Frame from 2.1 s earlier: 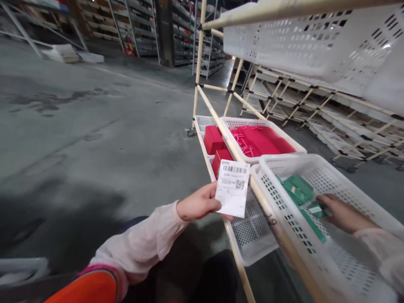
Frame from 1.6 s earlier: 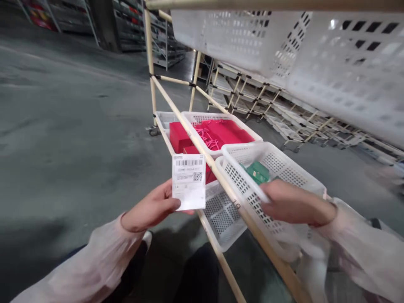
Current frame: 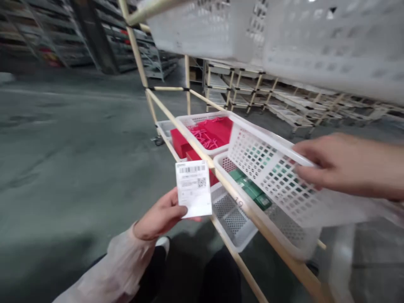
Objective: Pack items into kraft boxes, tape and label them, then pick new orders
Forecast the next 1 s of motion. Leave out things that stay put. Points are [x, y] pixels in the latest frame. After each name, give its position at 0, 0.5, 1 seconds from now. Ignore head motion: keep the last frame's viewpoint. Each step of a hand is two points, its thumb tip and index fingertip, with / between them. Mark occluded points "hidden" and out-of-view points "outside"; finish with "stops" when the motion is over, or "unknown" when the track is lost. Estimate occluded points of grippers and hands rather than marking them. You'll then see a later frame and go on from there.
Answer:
white perforated plastic basket: [287, 177] [277, 178] [268, 179]

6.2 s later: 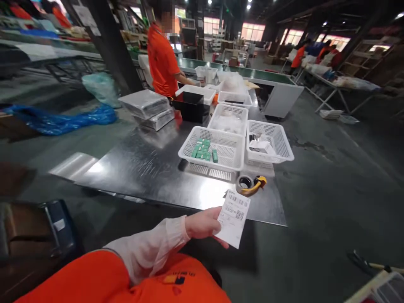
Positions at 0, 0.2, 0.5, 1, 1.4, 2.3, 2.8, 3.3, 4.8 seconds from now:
white barcode order label: [232, 218] [203, 194] [173, 165] [170, 142] [173, 138] [173, 137] [173, 137] [173, 136] [172, 140]
left hand: [218, 235]/[239, 218] [191, 209]/[209, 192] [164, 177]/[179, 165] [165, 149]/[176, 142] [168, 145]/[178, 138] [167, 145]/[177, 138] [167, 145]/[178, 137] [166, 145]/[177, 137] [167, 145]/[175, 142]

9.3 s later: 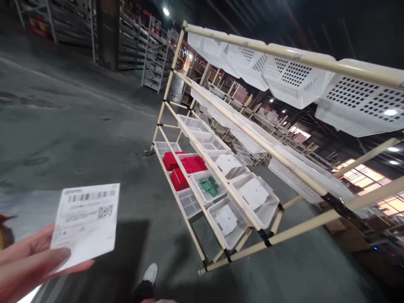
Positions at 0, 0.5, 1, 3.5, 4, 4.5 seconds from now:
white barcode order label: hidden [157, 166] [182, 158] hidden hidden [174, 128]
white retail package: [227, 163] [227, 163] [227, 163] hidden hidden [239, 168]

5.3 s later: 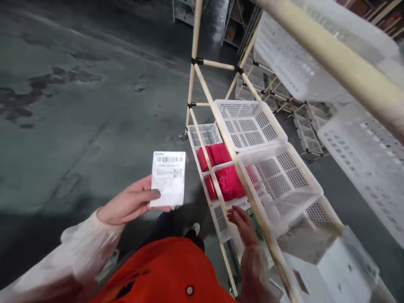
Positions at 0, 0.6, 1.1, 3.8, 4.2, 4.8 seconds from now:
white barcode order label: [168, 178] [150, 179] [152, 180] [158, 182] [163, 183] [133, 190]
small green box: hidden hidden hidden [223, 181] [215, 180] [188, 175]
left hand: [165, 192]/[172, 177] [149, 184]/[149, 177] [152, 183]/[151, 179] [158, 189]/[161, 183] [162, 194]/[167, 184] [133, 211]/[142, 184]
right hand: [235, 214]/[231, 212] [222, 182]/[217, 177] [226, 181]/[225, 175] [220, 181]/[223, 178] unknown

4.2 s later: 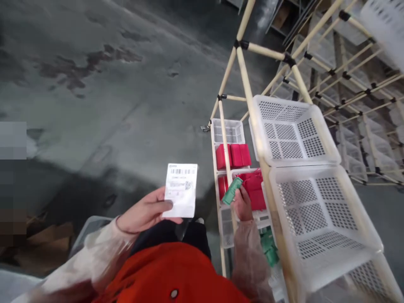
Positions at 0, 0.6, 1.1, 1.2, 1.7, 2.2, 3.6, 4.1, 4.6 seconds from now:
white barcode order label: [181, 190] [145, 199] [153, 196] [153, 197] [153, 196] [142, 196] [136, 202] [139, 201] [159, 190]
small green box: [233, 189] [209, 187] [213, 187] [214, 188] [213, 187] [210, 186] [204, 188] hidden hidden
left hand: [176, 206]/[184, 192] [140, 228]/[157, 192] [145, 229]/[166, 188] [147, 229]/[167, 188] [146, 227]/[166, 188] [133, 231]/[154, 192] [126, 238]/[149, 195] [134, 226]/[149, 197] [151, 216]/[168, 186]

